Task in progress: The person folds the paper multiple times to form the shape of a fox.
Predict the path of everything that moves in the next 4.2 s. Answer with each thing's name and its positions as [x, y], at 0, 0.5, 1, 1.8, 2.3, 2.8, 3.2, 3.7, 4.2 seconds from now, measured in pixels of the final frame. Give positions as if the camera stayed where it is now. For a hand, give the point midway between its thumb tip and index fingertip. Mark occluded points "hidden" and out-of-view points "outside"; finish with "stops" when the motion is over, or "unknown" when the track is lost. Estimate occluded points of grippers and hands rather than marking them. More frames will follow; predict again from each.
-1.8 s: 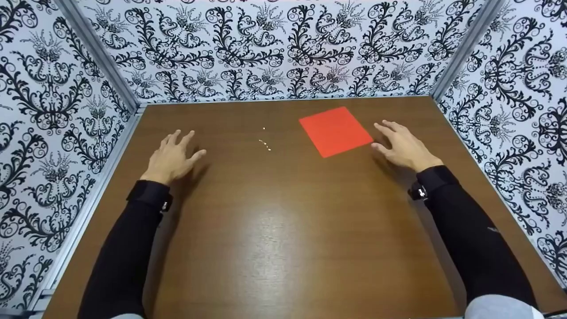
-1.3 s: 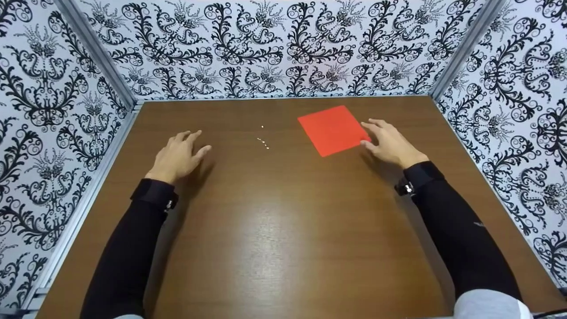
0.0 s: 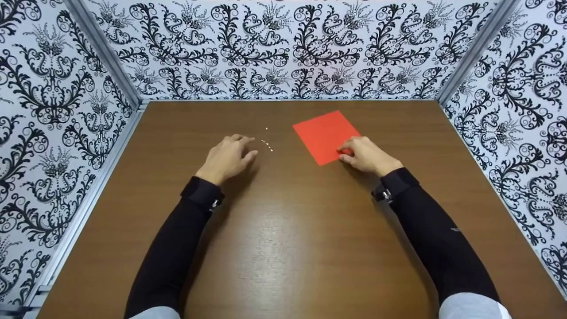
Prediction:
red origami paper: [329, 137] [319, 145] [306, 155] [295, 165] [295, 167] stops
left hand: [257, 148] [275, 152] [286, 158] [282, 168] [281, 172] [279, 180] stops
right hand: [340, 156] [334, 161] [322, 170] [312, 179] [312, 182] [312, 181] [309, 191] [310, 197] [310, 197]

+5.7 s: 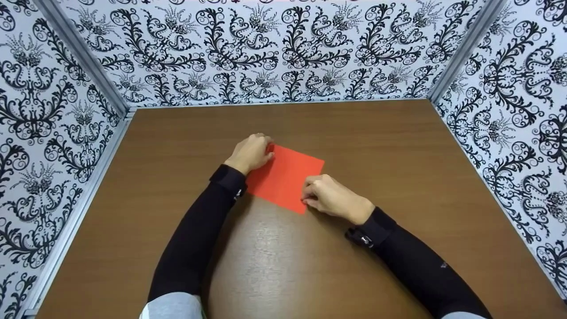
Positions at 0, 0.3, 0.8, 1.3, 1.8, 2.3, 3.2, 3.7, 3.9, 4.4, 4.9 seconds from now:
red origami paper: [284, 177] [285, 177] [285, 178] [286, 177] [285, 177] [284, 174] [286, 176] [288, 181] [289, 182] [294, 183] [294, 185]
left hand: [274, 152] [275, 154] [275, 154] [277, 154] [274, 148] [278, 139] [287, 144] [288, 159] [291, 166] [292, 182] [292, 190]

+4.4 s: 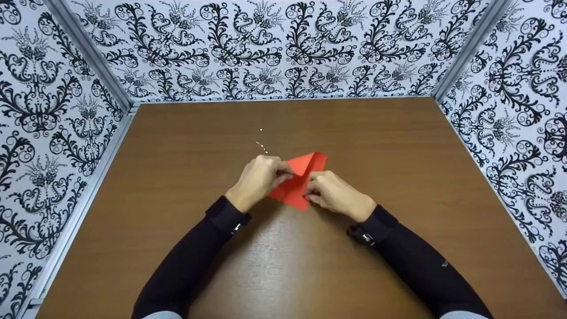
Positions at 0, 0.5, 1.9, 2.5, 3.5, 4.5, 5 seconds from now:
left hand: [294, 178] [294, 186] [299, 204] [298, 205] stops

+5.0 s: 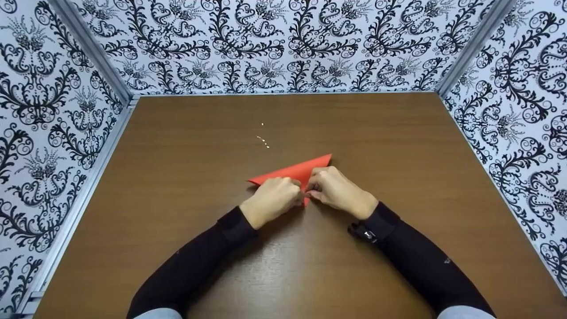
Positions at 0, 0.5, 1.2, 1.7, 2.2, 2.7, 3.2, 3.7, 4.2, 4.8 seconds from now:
left hand: [300, 205] [292, 193] [293, 186] [291, 193] [297, 199] [296, 202] [295, 203] [292, 204] [289, 203] [294, 204]
right hand: [309, 196] [310, 197] [309, 197] [309, 197] [310, 197] [310, 187] [299, 167] [290, 171] stops

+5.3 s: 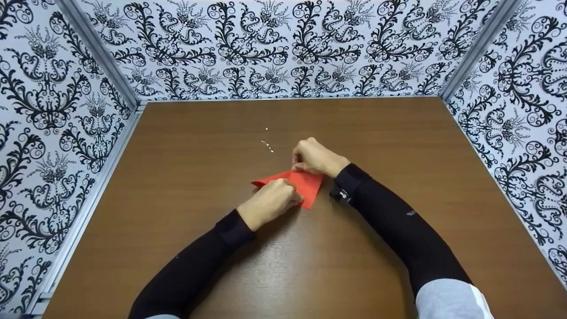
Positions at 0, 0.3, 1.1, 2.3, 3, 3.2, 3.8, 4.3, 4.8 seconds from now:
left hand: [297, 206] [297, 207] [298, 206] [300, 205] [300, 206] [299, 206] [298, 206] [297, 200] [294, 184]
right hand: [294, 170] [296, 169] [311, 164] [332, 158] [334, 151] [321, 166] [312, 187] stops

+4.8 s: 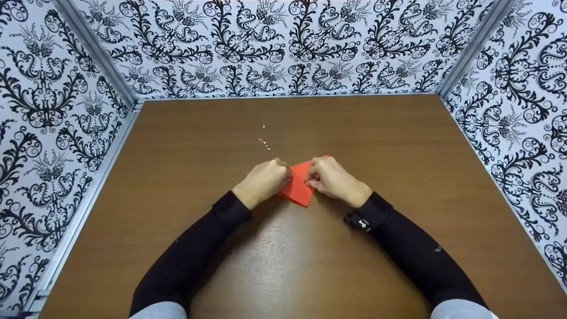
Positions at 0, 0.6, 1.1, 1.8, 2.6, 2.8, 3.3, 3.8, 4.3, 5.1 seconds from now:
left hand: [291, 182] [290, 179] [290, 180] [280, 181] [270, 183] [266, 185] [259, 188] [251, 191] [240, 193] [245, 182]

